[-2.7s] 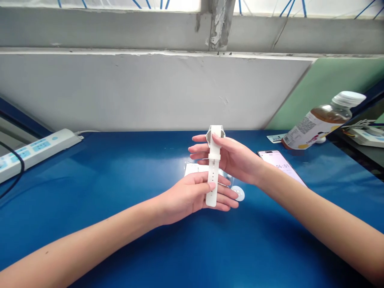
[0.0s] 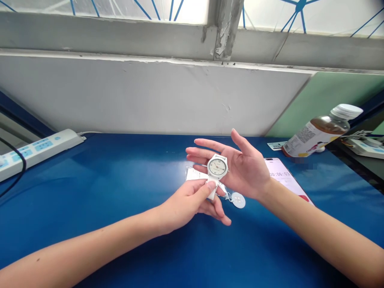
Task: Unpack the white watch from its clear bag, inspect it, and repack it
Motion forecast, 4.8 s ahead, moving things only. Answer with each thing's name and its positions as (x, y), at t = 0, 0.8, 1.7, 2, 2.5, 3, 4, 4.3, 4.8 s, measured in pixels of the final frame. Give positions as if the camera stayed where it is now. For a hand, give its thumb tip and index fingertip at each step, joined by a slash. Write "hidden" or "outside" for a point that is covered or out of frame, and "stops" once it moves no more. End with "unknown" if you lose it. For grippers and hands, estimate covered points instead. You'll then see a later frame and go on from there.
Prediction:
white wristwatch: (217, 168) (213, 161) (233, 176) (231, 177) (228, 181) (225, 180) hidden hidden hidden
clear bag with white card and round tag: (197, 174) (197, 174) (210, 180) (210, 181) (211, 183) stops
left hand: (221, 179)/(224, 196) (213, 167)/(221, 181) (208, 191)/(210, 166) (206, 189)/(212, 171) (208, 194)/(213, 176) (208, 194)/(213, 176) (210, 195)/(215, 176) (210, 202)/(216, 175) (209, 200)/(216, 175)
right hand: (231, 128)/(198, 143) (211, 159)/(203, 149) (251, 180)/(243, 177) (251, 182)/(239, 181) (240, 193)/(224, 185) (240, 199)/(227, 184) (228, 209)/(219, 186) (234, 196)/(225, 178) (236, 195)/(226, 181)

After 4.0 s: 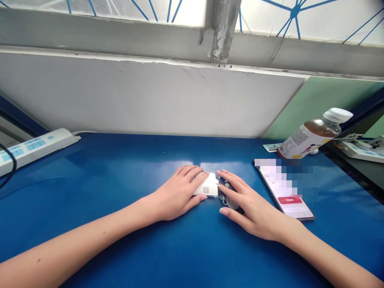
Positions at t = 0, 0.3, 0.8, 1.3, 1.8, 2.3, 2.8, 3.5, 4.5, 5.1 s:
clear bag with white card and round tag: (208, 184) (208, 186) (209, 185) (208, 187) (208, 187) (208, 187) (207, 187) (208, 187) (207, 186) (214, 192)
right hand: (223, 210)/(214, 188) (229, 198)/(221, 179) (231, 197)/(222, 182) (225, 199)/(216, 183) (227, 199)/(216, 182) (227, 200)/(215, 182) (222, 203)/(211, 181) (212, 212)/(211, 182) (225, 189)/(215, 176) (230, 186)/(222, 184)

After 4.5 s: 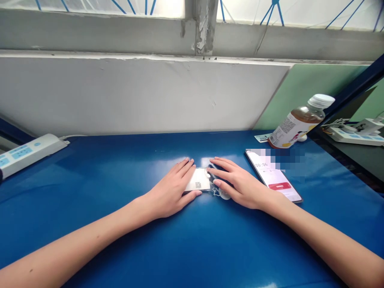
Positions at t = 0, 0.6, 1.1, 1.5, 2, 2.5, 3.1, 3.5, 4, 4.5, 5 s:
white wristwatch: hidden hidden (215, 164) (209, 183) (203, 180) stops
clear bag with white card and round tag: (199, 180) (204, 185) (211, 168) (206, 191) (204, 186) stops
left hand: (201, 193)/(198, 168) (198, 197)/(205, 175) (191, 186)/(193, 157) (198, 209)/(207, 170) (200, 202)/(203, 170) (198, 203)/(203, 170) (198, 202)/(203, 170) (198, 202)/(201, 176) (198, 203)/(199, 176) (199, 203)/(198, 167) (199, 203)/(199, 166)
right hand: (216, 182)/(206, 170) (220, 179)/(212, 176) (231, 161)/(227, 163) (218, 171)/(211, 168) (216, 211)/(206, 166) (215, 207)/(206, 166) stops

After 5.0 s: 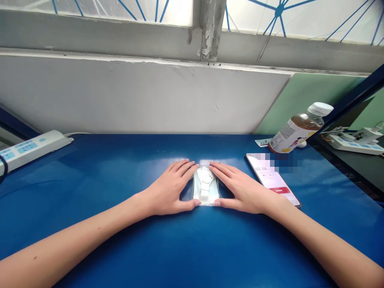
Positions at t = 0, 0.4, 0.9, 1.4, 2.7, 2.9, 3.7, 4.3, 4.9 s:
clear bag with white card and round tag: (205, 186) (205, 186) (205, 186) (205, 186) (205, 186) (205, 186) (203, 180) (204, 181) (202, 178)
left hand: (199, 204)/(200, 168) (199, 203)/(200, 168) (199, 203)/(201, 168) (199, 203)/(200, 169) (199, 203)/(200, 168) (198, 202)/(200, 168) (197, 194)/(201, 170) (199, 196)/(196, 167) (196, 187)/(198, 172)

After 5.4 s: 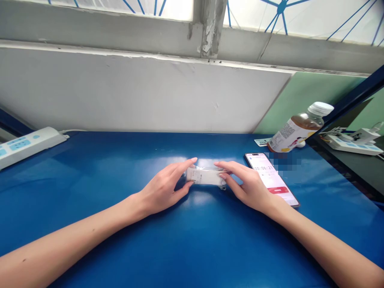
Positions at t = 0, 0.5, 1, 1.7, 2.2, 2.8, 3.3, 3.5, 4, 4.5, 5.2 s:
clear bag with white card and round tag: (205, 176) (206, 182) (203, 185) (202, 180) stops
left hand: (189, 182)/(198, 161) (194, 194)/(201, 168) (197, 197)/(197, 172) (197, 193)/(193, 169) (199, 200)/(196, 169) (198, 195)/(198, 169) (197, 195)/(198, 170) (197, 195)/(198, 170) (197, 192)/(198, 170) stops
right hand: (224, 176)/(213, 166) (221, 177)/(210, 168) (218, 183)/(207, 172) (213, 191)/(212, 165) (211, 192)/(207, 170) (213, 184)/(207, 170) (216, 181)/(207, 172) (219, 182)/(207, 166) (220, 182)/(208, 168) (222, 173)/(211, 168) (221, 175)/(215, 175)

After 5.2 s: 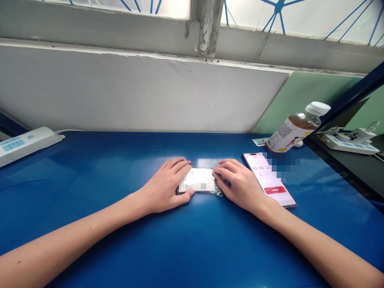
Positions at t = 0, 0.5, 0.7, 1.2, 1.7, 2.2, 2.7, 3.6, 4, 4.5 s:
right hand: (218, 174)/(213, 175) (216, 180)/(211, 176) (216, 183)/(211, 175) (213, 182)/(209, 175) (211, 186)/(208, 178) (212, 186)/(206, 181) (212, 183)/(207, 179) (212, 184)/(206, 178) (212, 184)/(208, 180) (211, 186)/(210, 182)

